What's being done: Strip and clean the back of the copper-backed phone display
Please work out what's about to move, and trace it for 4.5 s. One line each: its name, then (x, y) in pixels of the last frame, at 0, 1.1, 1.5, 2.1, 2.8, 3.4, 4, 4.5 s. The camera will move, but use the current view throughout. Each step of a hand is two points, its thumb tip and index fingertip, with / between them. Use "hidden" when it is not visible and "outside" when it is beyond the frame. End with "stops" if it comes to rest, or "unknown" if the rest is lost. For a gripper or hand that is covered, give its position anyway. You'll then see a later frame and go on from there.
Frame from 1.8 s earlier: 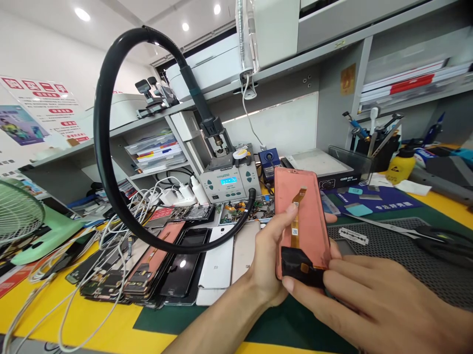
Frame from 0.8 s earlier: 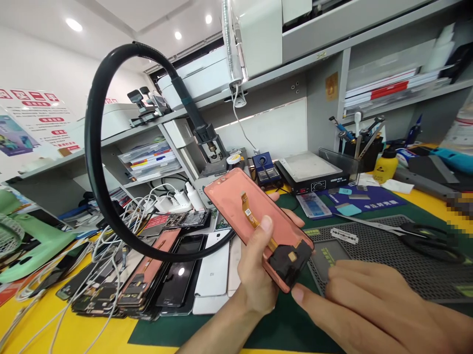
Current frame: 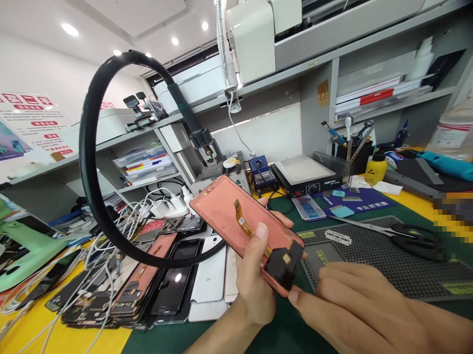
copper-backed phone display: (248, 233) (262, 218) (265, 220) (273, 221) (297, 228) (304, 239) (265, 223) (265, 216)
metal tweezers: hidden (324, 217) (332, 218) (362, 180) (337, 195) (335, 209) (329, 209) (312, 223)
left hand: (260, 221)/(266, 205) (282, 216)/(275, 207) (282, 219)/(276, 210) (292, 221)/(291, 217) (317, 229)/(321, 242) (308, 223)/(318, 237) (258, 200)/(266, 207) (261, 193)/(262, 193)
right hand: (329, 323)/(290, 307) (329, 234)/(329, 229) (330, 231)/(328, 230) (360, 189)/(364, 185) (317, 206)/(316, 211) (312, 241)/(346, 232) (308, 204)/(305, 204) (302, 227)/(298, 226)

